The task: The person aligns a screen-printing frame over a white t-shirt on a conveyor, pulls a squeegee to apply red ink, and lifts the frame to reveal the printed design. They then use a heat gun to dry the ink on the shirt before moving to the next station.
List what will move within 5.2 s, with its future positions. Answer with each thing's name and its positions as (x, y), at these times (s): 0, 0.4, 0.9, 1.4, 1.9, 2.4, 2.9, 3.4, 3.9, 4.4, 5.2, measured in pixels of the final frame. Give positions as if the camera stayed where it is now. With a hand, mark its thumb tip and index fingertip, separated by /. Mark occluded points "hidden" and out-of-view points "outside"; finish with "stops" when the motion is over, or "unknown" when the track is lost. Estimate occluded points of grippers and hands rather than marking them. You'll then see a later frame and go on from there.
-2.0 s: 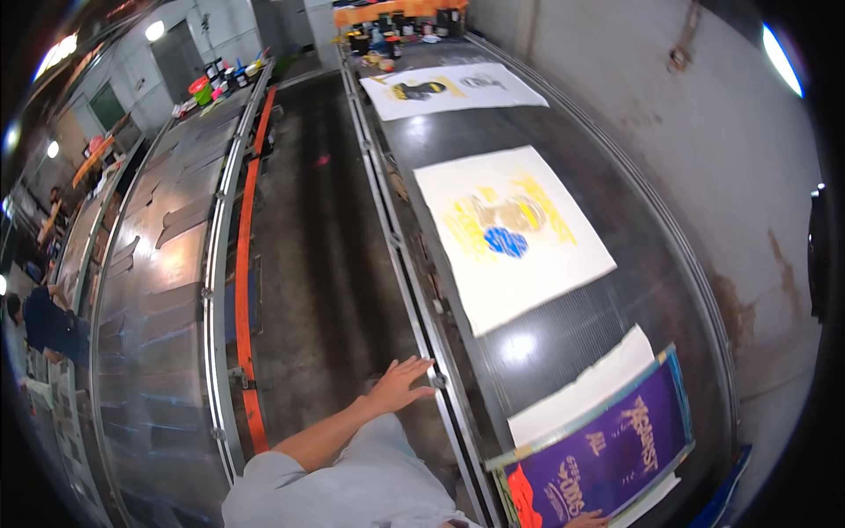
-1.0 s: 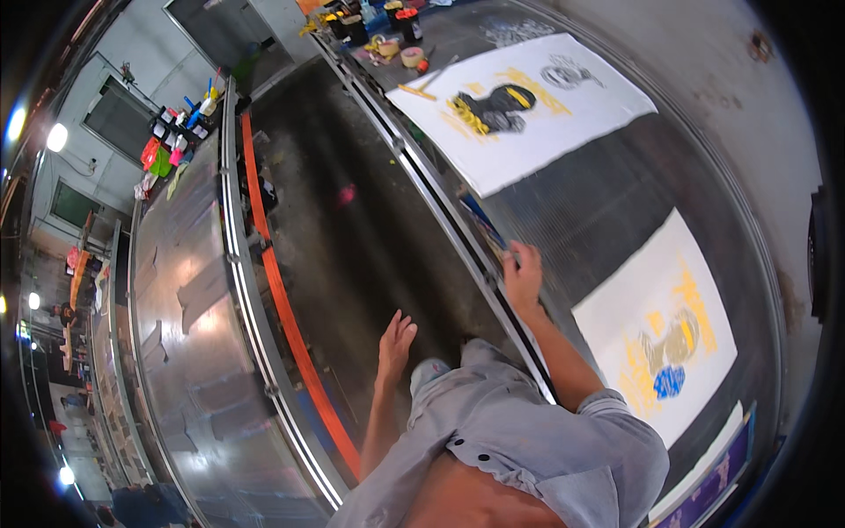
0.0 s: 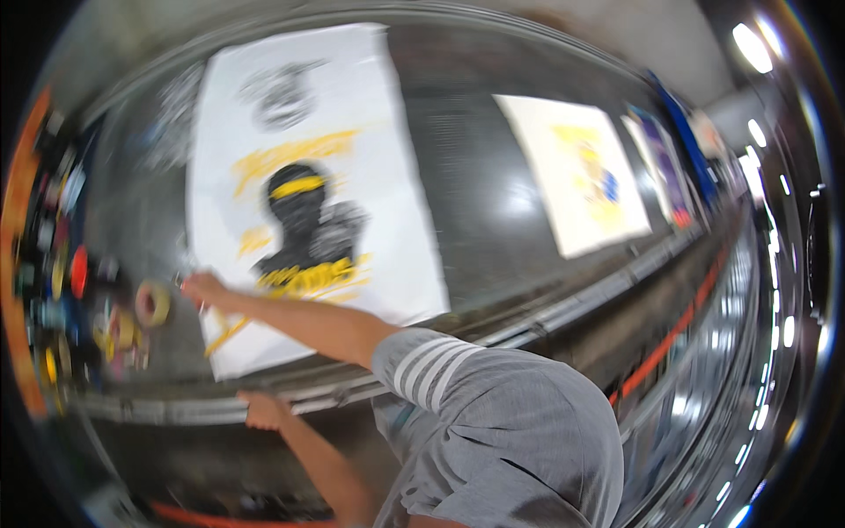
red-handled screwdriver: (195, 293) (463, 299) (652, 284) (670, 282) (670, 263) (670, 262) (671, 262) (669, 265) (671, 264) (668, 269) (697, 225)
left hand: (232, 381)/(250, 407) (234, 335)/(220, 366) (656, 255)/(656, 256) (663, 233)/(657, 238) (654, 214)/(647, 226) (656, 215)/(651, 228) (655, 217)/(651, 229) (657, 217)/(651, 228) (657, 218)/(652, 230) (658, 219)/(651, 231) (653, 199)/(647, 196)
right hand: (183, 289)/(188, 296) (523, 275)/(512, 262) (640, 289)/(637, 285) (659, 291)/(659, 288) (662, 269)/(661, 264) (663, 270)/(662, 264) (663, 269)/(664, 264) (663, 269)/(659, 266) (665, 269)/(663, 265) (662, 270)/(657, 267) (688, 225)/(686, 227)

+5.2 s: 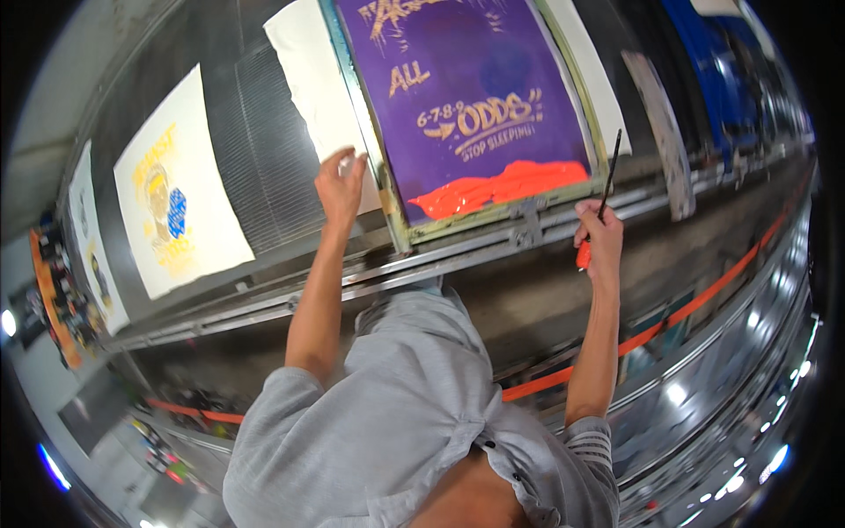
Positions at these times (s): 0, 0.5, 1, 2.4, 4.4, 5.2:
red-handled screwdriver: (597, 222) (578, 74) (580, 73) (601, 92) (578, 99) (571, 97)
purple screen-printing frame: (465, 92) (455, 70) (457, 73) (441, 64) (437, 57) (442, 52)
left hand: (365, 155)/(353, 149) (374, 122)/(341, 101) (371, 124)/(340, 102) (444, 135)/(409, 109) (464, 37)/(435, 6) (480, 46)/(456, 6)
right hand: (584, 207)/(580, 210) (564, 76)/(580, 69) (571, 76)/(584, 70) (583, 86)/(600, 83) (574, 101)/(586, 91) (569, 107)/(579, 95)

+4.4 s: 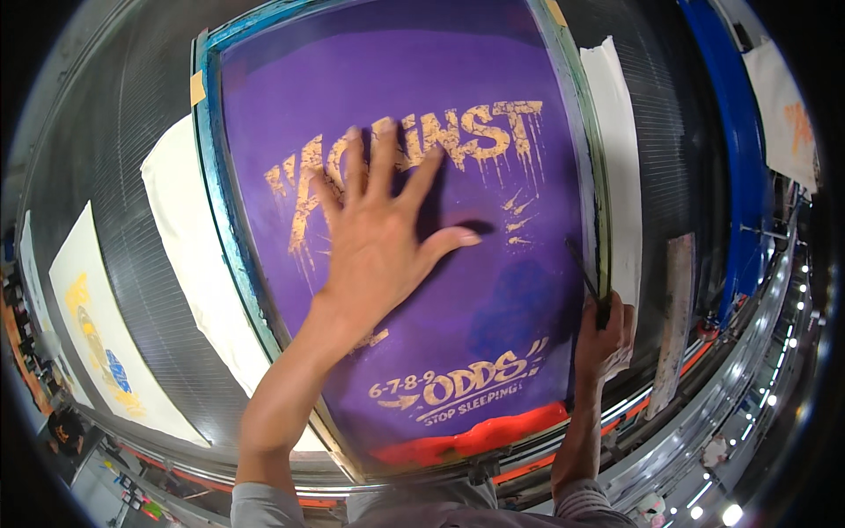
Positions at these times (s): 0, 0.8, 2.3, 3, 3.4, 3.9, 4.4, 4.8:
red-handled screwdriver: (599, 305) (593, 314) hidden (759, 441) stops
purple screen-printing frame: (416, 231) (423, 233) (414, 280) stops
wide ink-stained squeegee: (675, 323) (675, 323) (664, 338) (462, 456) (457, 453) (452, 417) (458, 422) (459, 456)
left hand: (469, 240)/(425, 151) (489, 233)/(464, 143) (661, 376)/(647, 341) (440, 457)/(452, 441) (397, 464)/(398, 449) (372, 427)/(372, 413) (354, 431)/(353, 403) (391, 465)/(397, 454)
right hand: (593, 305)/(613, 292) (584, 312)/(601, 296) (718, 336)/(712, 325) (557, 437)/(544, 422) (540, 431)/(527, 421) (544, 396)/(530, 381) (539, 408)/(530, 391) (542, 432)/(534, 424)

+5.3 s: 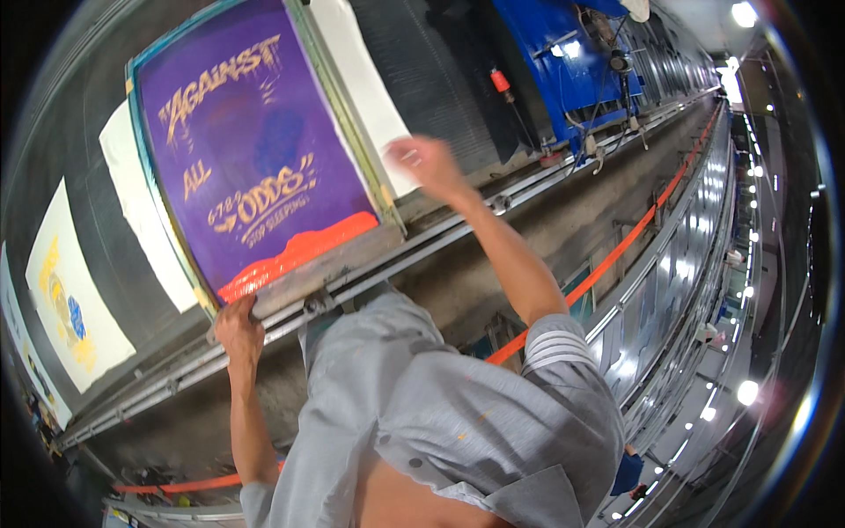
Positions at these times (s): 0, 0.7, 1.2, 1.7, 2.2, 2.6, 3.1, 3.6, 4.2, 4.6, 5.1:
red-handled screwdriver: (507, 94) (586, 81) (572, 49) stops
wide ink-stained squeegee: (313, 275) (311, 289) (311, 295) (312, 289) (285, 264) (288, 245) (292, 248) (305, 296) (292, 245) (291, 246) (220, 102)
left hand: (246, 318)/(252, 297) (240, 335)/(244, 308) (241, 335)/(245, 311) (241, 329)/(245, 305) (233, 288)/(239, 272) (233, 273)/(237, 268) (232, 277)/(236, 260) (260, 319)/(261, 303) (233, 274)/(236, 260) (229, 275)/(230, 257) (169, 128)/(176, 118)
right hand: (404, 167)/(399, 156) (573, 108)/(577, 105) (583, 84)/(589, 73) (503, 109)/(512, 98) (362, 230)/(349, 221) (354, 205)/(331, 196) (355, 210)/(345, 198) (380, 264)/(361, 253) (356, 212)/(343, 197) (352, 203)/(346, 196) (296, 55)/(286, 54)

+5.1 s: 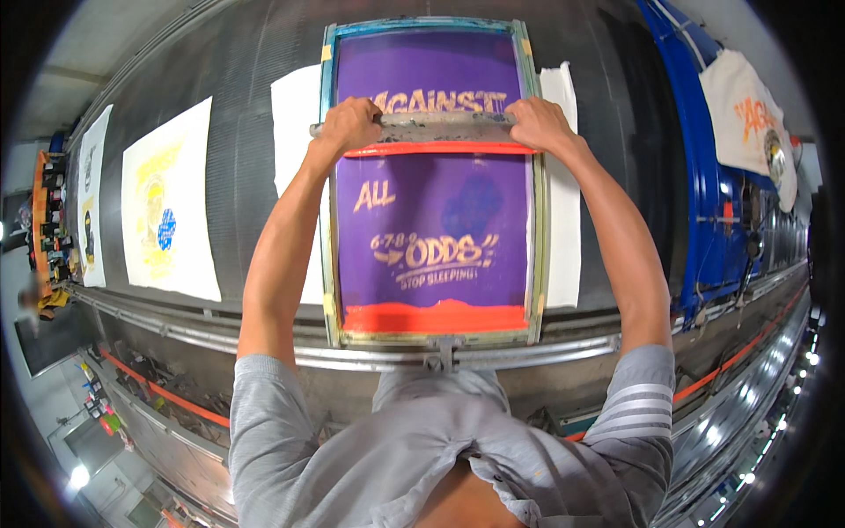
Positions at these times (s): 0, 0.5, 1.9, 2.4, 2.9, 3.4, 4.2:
wide ink-stained squeegee: (433, 132) (430, 66) (432, 225) (435, 324) (434, 306) (431, 113) (429, 77)
left hand: (369, 127)/(376, 117) (369, 63)/(375, 59) (357, 231)/(370, 216) (364, 324)/(372, 315) (359, 303)/(370, 291) (353, 118)/(362, 110) (358, 80)/(363, 73)
right hand: (525, 131)/(512, 120) (510, 64)/(497, 55) (515, 230)/(512, 222) (508, 328)/(504, 319) (513, 304)/(511, 302) (517, 116)/(511, 110) (509, 82)/(507, 76)

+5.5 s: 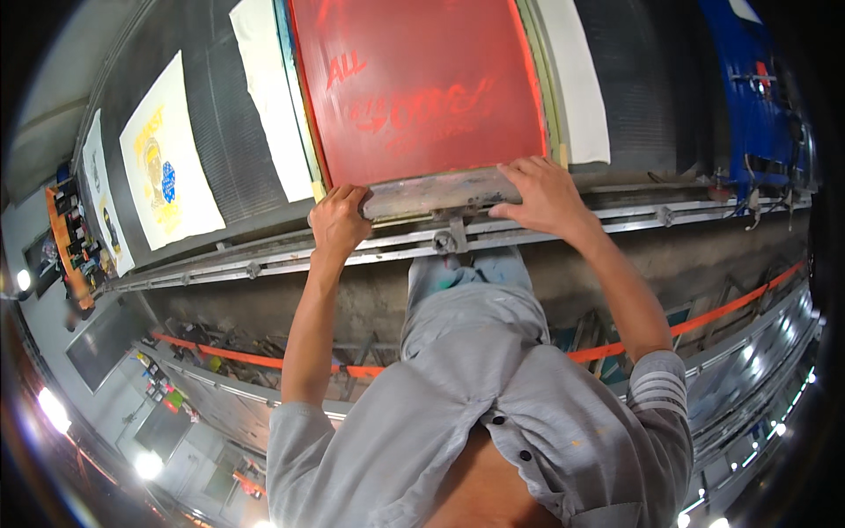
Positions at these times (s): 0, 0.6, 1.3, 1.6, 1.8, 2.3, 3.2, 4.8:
purple screen-printing frame: (416, 55) (414, 46) (262, 97) (239, 107) (229, 109) (230, 112) (233, 122) (232, 109)
wide ink-stained squeegee: (436, 194) (437, 197) (277, 227) (255, 231) (248, 232) stops
left hand: (361, 207)/(367, 194) (406, 200)/(413, 190) (249, 237)/(252, 221) (235, 243)/(237, 226) (227, 244)/(230, 226) stops
right hand: (507, 192)/(515, 160) (537, 62)/(553, 51) (322, 99)/(336, 84) (283, 116)/(292, 102) (270, 119)/(279, 100) (259, 130)/(267, 115) (273, 131)/(282, 113) (272, 129)/(280, 110)

